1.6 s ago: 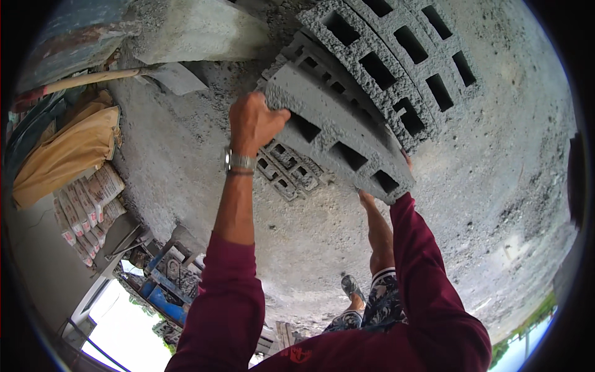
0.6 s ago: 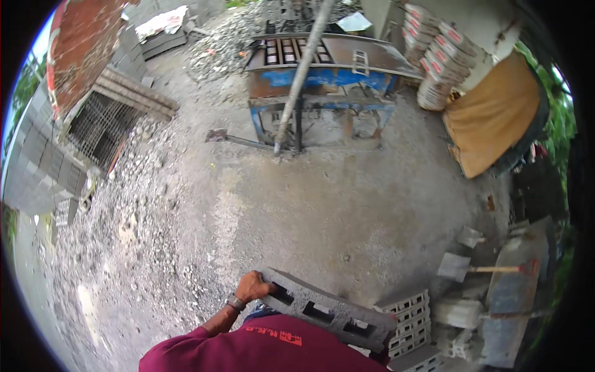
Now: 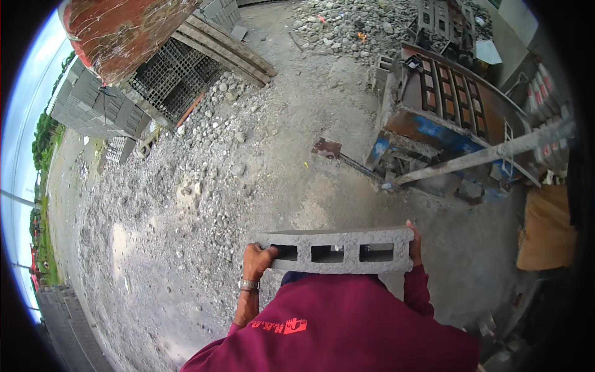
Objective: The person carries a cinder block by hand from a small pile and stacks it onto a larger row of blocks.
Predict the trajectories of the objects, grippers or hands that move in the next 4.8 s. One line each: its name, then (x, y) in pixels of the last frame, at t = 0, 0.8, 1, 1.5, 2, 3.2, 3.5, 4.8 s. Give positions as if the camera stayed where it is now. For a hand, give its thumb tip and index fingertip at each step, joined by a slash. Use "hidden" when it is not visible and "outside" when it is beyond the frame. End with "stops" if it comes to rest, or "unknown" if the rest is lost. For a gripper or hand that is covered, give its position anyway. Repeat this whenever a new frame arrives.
gray three-hole cinder block: (332, 252) (259, 71) (265, 46) (267, 13) outside outside outside outside
left hand: (273, 251)/(266, 258) (225, 80)/(222, 87) (235, 53)/(233, 58) (245, 17)/(242, 20) outside/(245, 0) outside outside outside
right hand: (409, 223)/(399, 226) (321, 54)/(319, 63) (319, 36)/(317, 43) (308, 6)/(308, 12) outside outside outside outside

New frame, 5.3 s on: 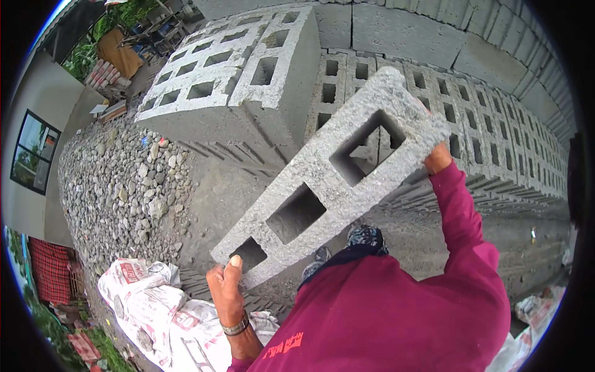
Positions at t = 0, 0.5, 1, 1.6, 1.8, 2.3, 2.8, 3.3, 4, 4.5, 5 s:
gray three-hole cinder block: (314, 193) (311, 96) (311, 95) (316, 91) (313, 95) (312, 88) (334, 77) (334, 77) hidden hidden hidden
left hand: (236, 259)/(227, 282) (291, 197)/(290, 234) (310, 179)/(302, 193) (340, 194)/(276, 189) (329, 204)/(286, 204) (333, 189)/(295, 187) (283, 208)/(255, 193) (265, 265)/(263, 265) (203, 272)/(208, 275) (180, 223)/(182, 226) (131, 135)/(134, 136)
right hand: (413, 98)/(397, 104) (339, 31)/(323, 42) (342, 39)/(337, 50) (322, 56)/(334, 45) (319, 58)/(337, 45) (320, 43)/(342, 29) (343, 10)/(346, 10) (273, 214)/(269, 197) (181, 210)/(187, 208) (188, 159)/(194, 160) (223, 116)/(226, 118)

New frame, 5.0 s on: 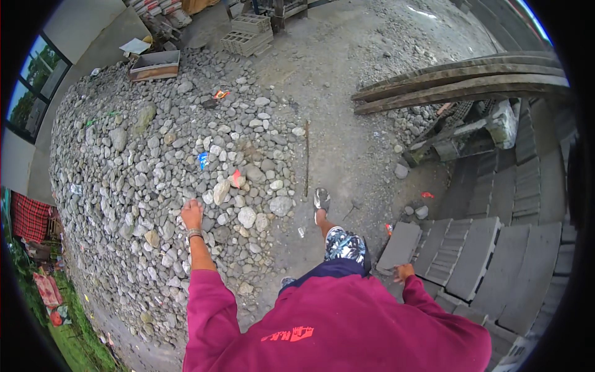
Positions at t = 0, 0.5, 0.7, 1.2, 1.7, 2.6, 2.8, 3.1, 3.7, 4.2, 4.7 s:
left hand: (193, 203)/(198, 206) (282, 188)/(277, 192) (279, 149)/(276, 154) (308, 16)/(306, 20) (317, 16)/(317, 21) outside outside outside outside outside outside
right hand: (394, 265)/(394, 266) (384, 127)/(383, 130) (379, 94)/(378, 97) (390, 70)/(389, 74) (383, 11)/(384, 15) (384, 1)/(384, 4) outside/(379, 0) outside outside outside outside

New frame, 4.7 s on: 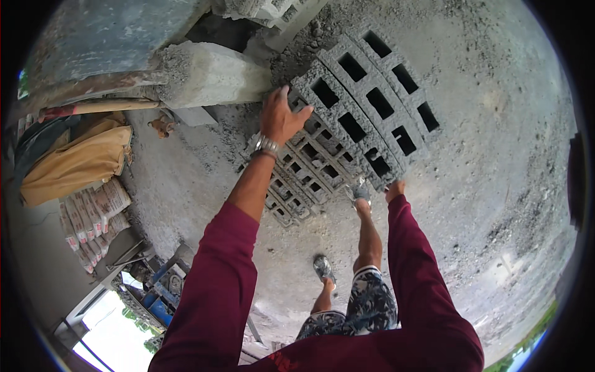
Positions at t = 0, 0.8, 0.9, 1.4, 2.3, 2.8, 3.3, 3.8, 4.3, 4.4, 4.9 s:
rough gray three-hole cinder block: (349, 126) (351, 152) (351, 172) (318, 323) outside outside outside outside outside stops
left hand: (308, 110)/(285, 91) (307, 122)/(296, 121) (301, 155)/(288, 155) (290, 334)/(291, 333) outside outside outside outside outside stops
right hand: (396, 172)/(389, 173) (402, 204)/(390, 205) (403, 207)/(390, 210) (373, 261)/(364, 271) (236, 366)/(242, 366) outside outside outside stops

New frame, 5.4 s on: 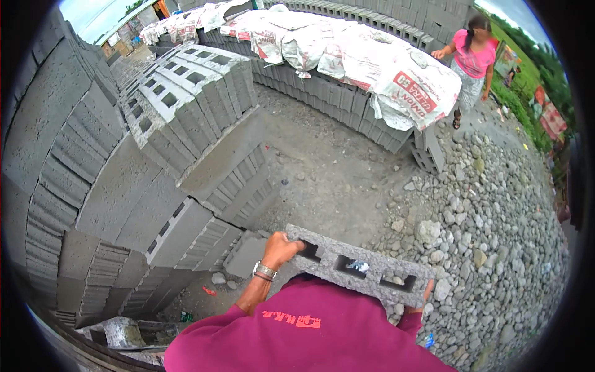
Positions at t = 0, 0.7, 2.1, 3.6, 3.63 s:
rough gray three-hole cinder block: (354, 266) (337, 103) (212, 52) (170, 67) (171, 67)
left hand: (301, 245)/(288, 248) (298, 108)/(293, 115) (234, 60)/(239, 57) (200, 41)/(209, 44) (200, 44)/(209, 46)
right hand: (429, 272)/(420, 269) (384, 85)/(379, 91) (181, 52)/(188, 53) (128, 96)/(133, 103) (128, 94)/(133, 101)

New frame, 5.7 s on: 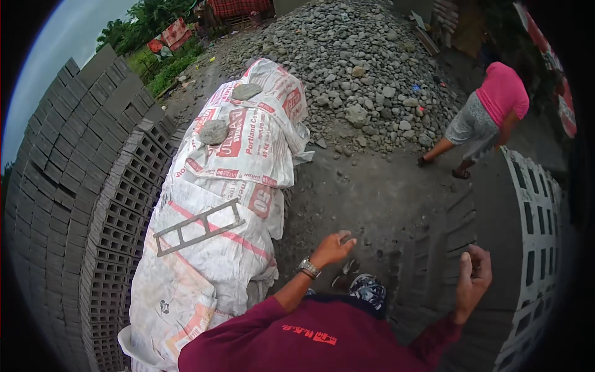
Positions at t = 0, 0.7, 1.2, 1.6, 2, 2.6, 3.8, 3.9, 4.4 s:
left hand: (353, 242)/(347, 234) (348, 165)/(341, 168) (385, 116)/(381, 118) (433, 106)/(430, 110) (424, 121)/(419, 123) (442, 120)/(440, 125) (488, 104)/(486, 105) (486, 102)/(484, 103) (472, 40)/(467, 36)
right hand: (470, 255)/(474, 251) (401, 142)/(404, 146) (430, 205)/(431, 209) (436, 203)/(432, 205) (472, 179)/(470, 181) (496, 134)/(495, 136) (522, 134)/(521, 136) (522, 130)/(521, 132) (516, 116)/(515, 117)

